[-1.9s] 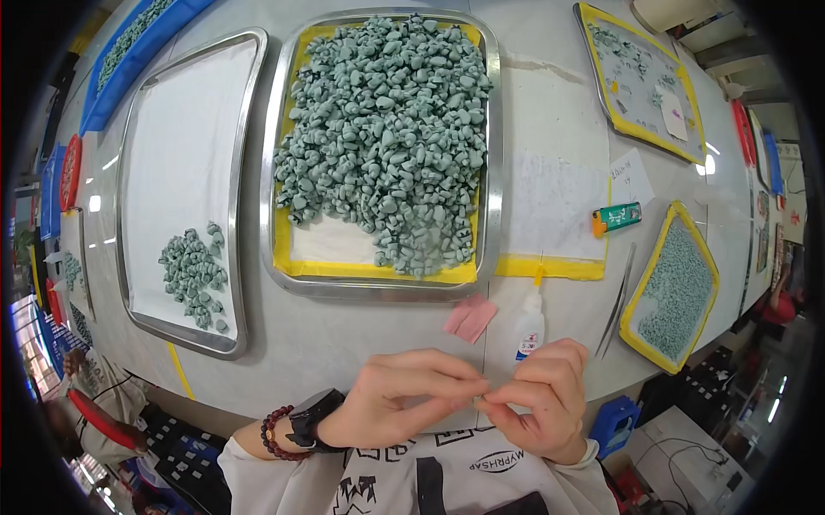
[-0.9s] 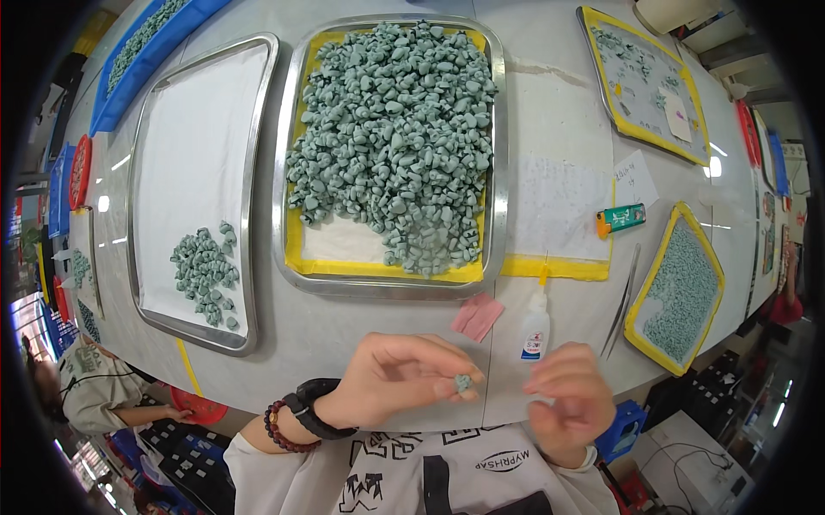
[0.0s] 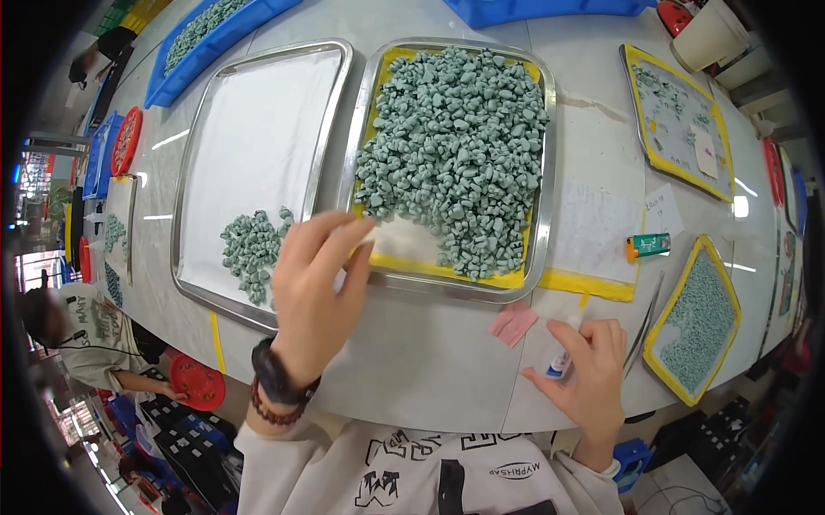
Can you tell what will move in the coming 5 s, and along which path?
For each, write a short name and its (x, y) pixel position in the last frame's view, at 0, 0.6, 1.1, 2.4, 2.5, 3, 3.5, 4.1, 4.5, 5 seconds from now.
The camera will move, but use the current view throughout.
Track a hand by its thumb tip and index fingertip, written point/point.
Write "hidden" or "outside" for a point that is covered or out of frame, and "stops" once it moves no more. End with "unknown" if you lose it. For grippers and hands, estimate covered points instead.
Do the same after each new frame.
white glue bottle with yellow nozzle: (563, 350) (613, 434) (569, 417) (571, 418) (575, 420) (577, 428) (556, 348) stops
small green stone cluster: hidden (488, 359) (494, 365) (493, 364) (494, 366) (497, 365) (479, 354) (490, 369) (507, 387) (503, 393)
left hand: (356, 242)/(368, 223) (471, 367)/(489, 341) (480, 379)/(496, 349) (479, 377)/(495, 350) (479, 377)/(495, 350) (484, 376)/(497, 352) (470, 360)/(477, 338) (480, 376)/(494, 356) (493, 401)/(515, 369) (484, 395)/(499, 384)
right hand: (534, 377)/(563, 324) (613, 475)/(599, 391) (574, 444)/(532, 387) (574, 439)/(535, 389) (575, 442)/(536, 391) (560, 447)/(541, 392) (654, 350)/(658, 344) (669, 349)/(675, 347) (518, 402)/(522, 393) (509, 398)/(517, 390)

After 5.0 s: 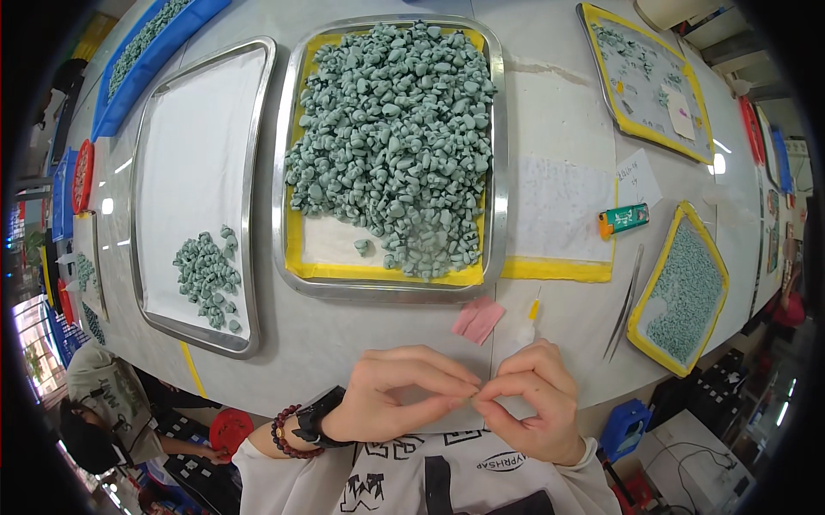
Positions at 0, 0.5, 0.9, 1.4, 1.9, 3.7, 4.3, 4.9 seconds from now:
white glue bottle with yellow nozzle: (522, 336) (522, 336) (522, 336) (522, 336) (606, 432) hidden (544, 429) (534, 344)
small green stone cluster: (363, 246) (363, 246) (363, 246) (363, 246) hidden (461, 366) (461, 367) (449, 368)
left hand: (453, 402)/(466, 390) (453, 406)/(465, 399) (444, 393)/(465, 385) (220, 285)/(211, 258) (370, 289)/(382, 264) (455, 382)/(468, 349) (453, 383)/(467, 350) (440, 382)/(451, 355)
right hand: (481, 400)/(487, 394) (478, 404)/(486, 398) (480, 395)/(483, 387) (506, 390)/(522, 347) (553, 470)/(588, 398) unknown

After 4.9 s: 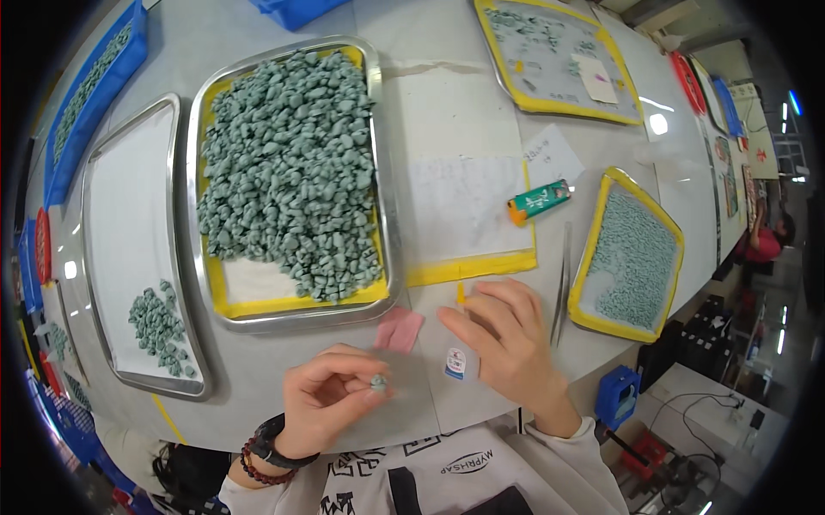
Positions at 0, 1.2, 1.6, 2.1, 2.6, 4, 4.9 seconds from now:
small green stone cluster: (379, 382) (417, 397) (419, 410) (411, 398) (417, 405) (420, 403) hidden
left hand: (377, 397)/(380, 369) (408, 412)/(424, 373) (409, 423)/(427, 389) (404, 413)/(418, 388) (394, 407)/(413, 392) (390, 409)/(408, 397) (239, 363)/(229, 348)
right hand: (474, 333)/(466, 319) (529, 366)/(542, 363) (444, 391)/(442, 388) (432, 411)/(445, 402) (413, 408)/(426, 399) (422, 406)/(424, 400) (467, 397)/(483, 326)

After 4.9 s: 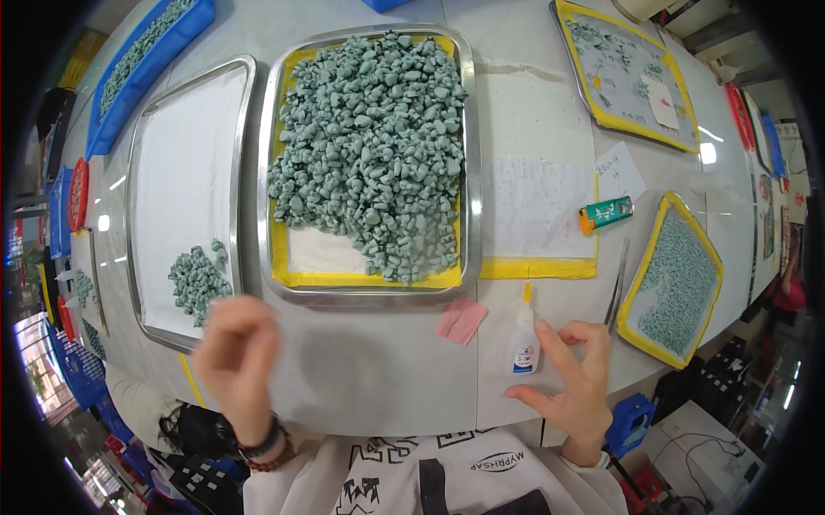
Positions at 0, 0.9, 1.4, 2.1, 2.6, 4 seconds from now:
white glue bottle with yellow nozzle: (523, 342) (592, 435) (523, 421) (518, 420) (522, 423) (519, 333)
small green stone cluster: hidden (402, 389) (444, 365) (445, 367) (444, 370) (444, 379)
left hand: (288, 334)/(281, 317) (389, 375)/(382, 359) (429, 377)/(450, 347) (437, 381)/(453, 350) (435, 382)/(451, 352) (434, 393)/(452, 365)
right hand: (507, 394)/(536, 326) (538, 479)/(580, 414) (549, 457)/(494, 393) (526, 448)/(482, 391) (531, 452)/(488, 393) (662, 296)/(666, 296)

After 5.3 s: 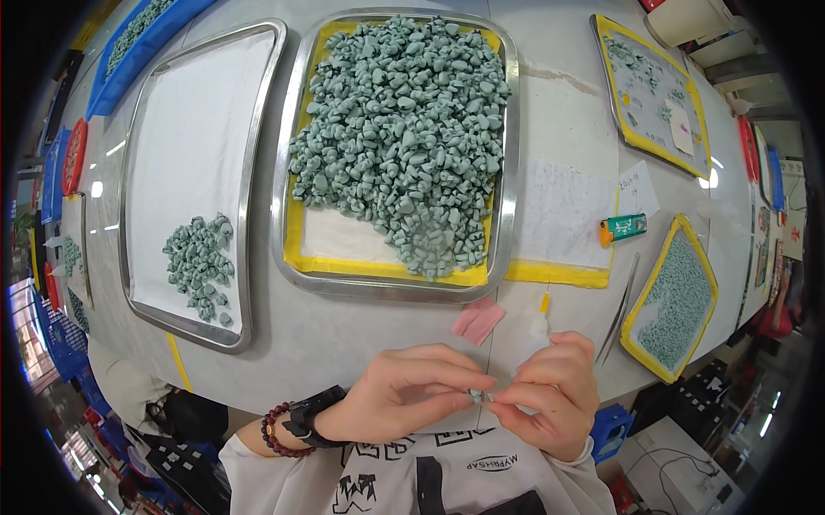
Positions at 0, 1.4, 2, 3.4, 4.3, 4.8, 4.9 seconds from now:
left hand: (459, 403)/(487, 384) (456, 397)/(477, 382) (455, 409)/(475, 393) (451, 405)/(475, 397) (451, 400)/(476, 392) (450, 392)/(476, 380) (445, 392)/(470, 379)
right hand: (486, 400)/(504, 395) (477, 399)/(489, 391) (488, 403)/(489, 402) (482, 407)/(491, 402) (483, 402)/(492, 396) (478, 394)/(482, 386) (476, 395)/(481, 387)

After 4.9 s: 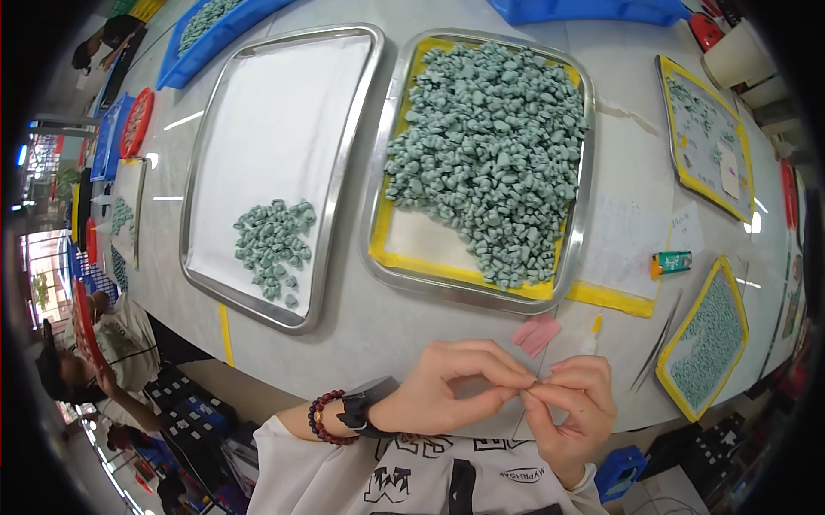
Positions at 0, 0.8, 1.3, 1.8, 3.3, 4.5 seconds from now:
white glue bottle with yellow nozzle: (586, 348) (597, 416) (634, 443) (598, 448) (585, 438) (585, 362)
small green stone cluster: hidden hidden (479, 319) (512, 373) (516, 374) (505, 369)
left hand: (498, 394)/(525, 382) (455, 243)/(468, 229) (462, 317)/(470, 294) (496, 376)/(521, 363) (500, 381)/(522, 359) (495, 375)/(507, 360)
right hand: (523, 401)/(531, 392) (538, 428)/(593, 385) (609, 482)/(641, 399) (586, 487)/(561, 410) (577, 461)/(552, 403) (656, 372)/(660, 364)

